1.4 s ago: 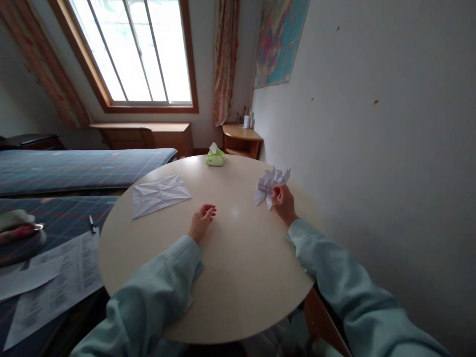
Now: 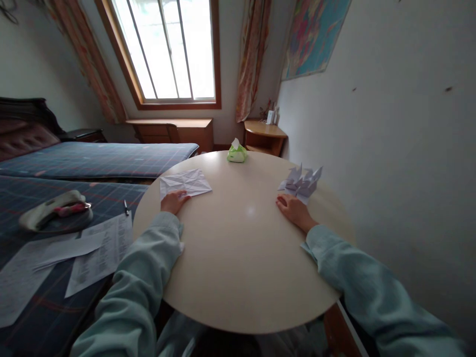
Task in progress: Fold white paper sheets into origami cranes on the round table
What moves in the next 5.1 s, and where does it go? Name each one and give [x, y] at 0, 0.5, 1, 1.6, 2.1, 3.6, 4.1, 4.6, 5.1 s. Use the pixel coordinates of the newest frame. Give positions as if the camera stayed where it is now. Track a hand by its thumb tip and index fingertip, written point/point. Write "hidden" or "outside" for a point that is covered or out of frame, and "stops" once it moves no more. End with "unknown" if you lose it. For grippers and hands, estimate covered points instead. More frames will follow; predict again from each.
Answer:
creased white paper sheet: [184, 183] [184, 183] [191, 165] [241, 213] [238, 215] [245, 218] [246, 215] [246, 206] [249, 215]
left hand: [190, 197]/[186, 193] [184, 196]/[185, 192] [185, 188]/[191, 184] [217, 216]/[225, 219] [246, 226]/[248, 210] [235, 216]/[242, 210] [233, 213]/[230, 198] [226, 208]/[220, 192] [228, 208]/[227, 208]
right hand: [277, 202]/[276, 199] [279, 202]/[278, 199] [279, 202]/[278, 200] [284, 205]/[269, 196] [260, 211]/[255, 207] [258, 203]/[261, 193] [258, 207]/[263, 193] [263, 205]/[261, 200] [267, 202]/[265, 201]

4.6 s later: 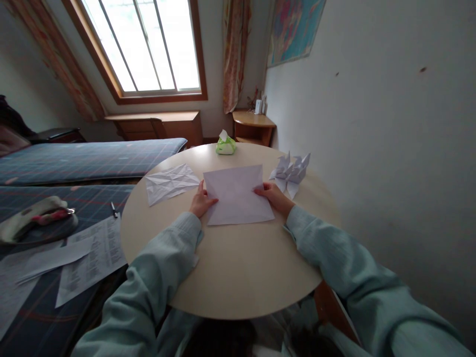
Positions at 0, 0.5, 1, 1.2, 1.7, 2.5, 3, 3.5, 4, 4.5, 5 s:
creased white paper sheet: [237, 195] [241, 203] [238, 205] [238, 202] [238, 204] [238, 202] [238, 213] [244, 227] [233, 229] [236, 226] [235, 205]
left hand: [218, 200]/[211, 184] [219, 199]/[219, 199] [208, 199]/[212, 200] [207, 199]/[211, 199] [209, 200]/[211, 199] [211, 195]/[215, 191] [218, 198]/[217, 190] [223, 189]/[227, 186] [233, 202]/[232, 201] [232, 201]/[231, 196] [228, 204]/[226, 201]
right hand: [254, 193]/[252, 189] [258, 190]/[256, 189] [261, 196]/[257, 194] [263, 194]/[259, 193] [265, 196]/[258, 196] [263, 191]/[257, 191] [265, 184]/[262, 191] [243, 204]/[240, 192] [241, 202]/[240, 192] [244, 200]/[242, 191] [255, 193]/[255, 188]

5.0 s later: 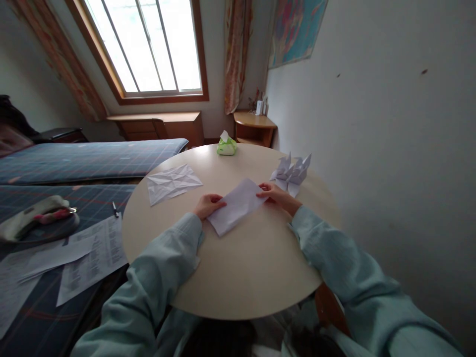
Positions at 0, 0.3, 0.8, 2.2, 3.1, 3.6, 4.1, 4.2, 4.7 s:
left hand: [228, 206]/[226, 202] [228, 209]/[226, 203] [220, 197]/[217, 193] [218, 200]/[223, 196] [236, 209]/[234, 205] [242, 222]/[242, 205] [237, 209]/[239, 197] [236, 209]/[235, 197] [234, 218]/[243, 210]
right hand: [256, 195]/[255, 189] [254, 194]/[254, 191] [258, 187]/[259, 185] [258, 195]/[255, 194] [241, 205]/[240, 198] [241, 206]/[240, 195] [237, 208]/[239, 195] [239, 209]/[240, 195] [249, 205]/[246, 196]

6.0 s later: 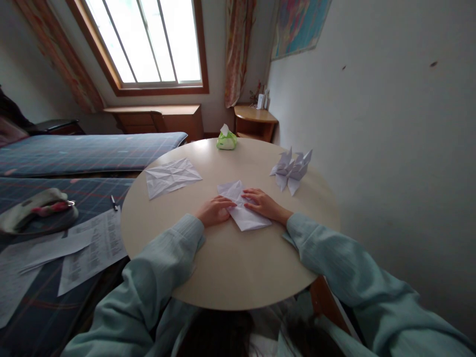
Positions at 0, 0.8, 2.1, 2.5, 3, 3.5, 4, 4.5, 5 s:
creased white paper sheet: [242, 206] [238, 198] [248, 201] [242, 211] [244, 207] [245, 210] [246, 218] [242, 214] [240, 198]
left hand: [233, 214]/[239, 208] [229, 191]/[225, 199] [231, 196]/[233, 194] [227, 199]/[230, 199] [231, 196]/[231, 194] [233, 199]/[227, 201] [236, 204]/[227, 204] [231, 197]/[227, 199] [229, 194]/[224, 197]
right hand: [245, 205]/[240, 197] [259, 184]/[246, 190] [255, 192]/[249, 189] [257, 192]/[253, 195] [247, 196]/[247, 191] [248, 197]/[247, 192] [245, 202]/[250, 203] [245, 200]/[244, 196] [248, 193]/[246, 196]

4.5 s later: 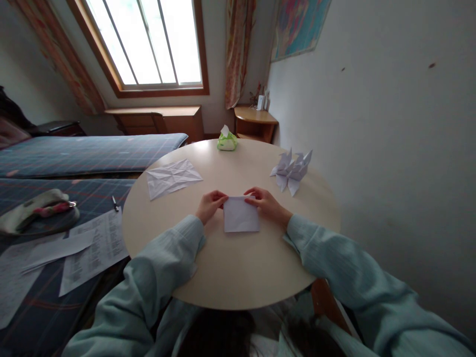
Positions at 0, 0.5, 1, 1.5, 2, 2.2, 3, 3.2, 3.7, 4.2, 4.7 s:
creased white paper sheet: [242, 214] [241, 198] [237, 195] [236, 205] [240, 207] [240, 210] [235, 204] [232, 202] [244, 187] [243, 189] [238, 190]
left hand: [231, 198]/[227, 199] [229, 195]/[224, 198] [237, 203]/[234, 208] [232, 197]/[232, 198] [227, 190]/[233, 193] [230, 195]/[233, 192] [229, 197]/[227, 198] [227, 195]/[225, 195] [233, 201]/[227, 185] [230, 199]/[228, 187] [221, 190]/[225, 194]
right hand: [245, 200]/[244, 197] [248, 194]/[246, 197] [248, 193]/[248, 196] [245, 201]/[245, 204] [247, 196]/[245, 197] [246, 198]/[243, 198] [260, 182]/[244, 189] [250, 192]/[243, 196] [254, 187]/[255, 192] [252, 188]/[254, 192] [254, 185]/[252, 188]

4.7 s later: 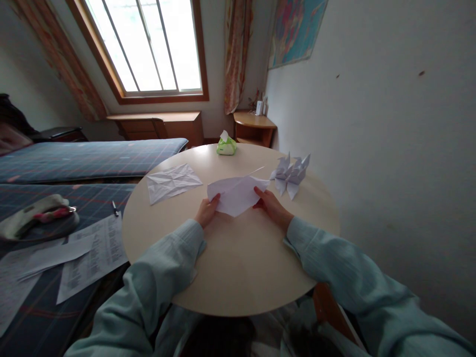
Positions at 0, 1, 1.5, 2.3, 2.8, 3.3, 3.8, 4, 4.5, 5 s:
creased white paper sheet: [237, 194] [234, 214] [238, 211] [231, 213] [230, 207] [227, 229] [227, 199] [228, 200] [234, 199] [236, 214]
left hand: [220, 194]/[224, 199] [219, 209]/[226, 211] [222, 209]/[234, 205] [227, 208]/[235, 203] [227, 206]/[230, 200] [231, 213]/[231, 207] [218, 193]/[217, 191] [216, 192]/[215, 191] [222, 197]/[223, 196] [221, 208]/[229, 213]
right hand: [253, 189]/[251, 192] [253, 190]/[248, 195] [252, 201]/[251, 196] [242, 212]/[238, 216] [247, 204]/[242, 203] [244, 205]/[249, 205] [258, 186]/[251, 193] [248, 197]/[242, 199] [254, 194]/[253, 195] [250, 201]/[245, 195]

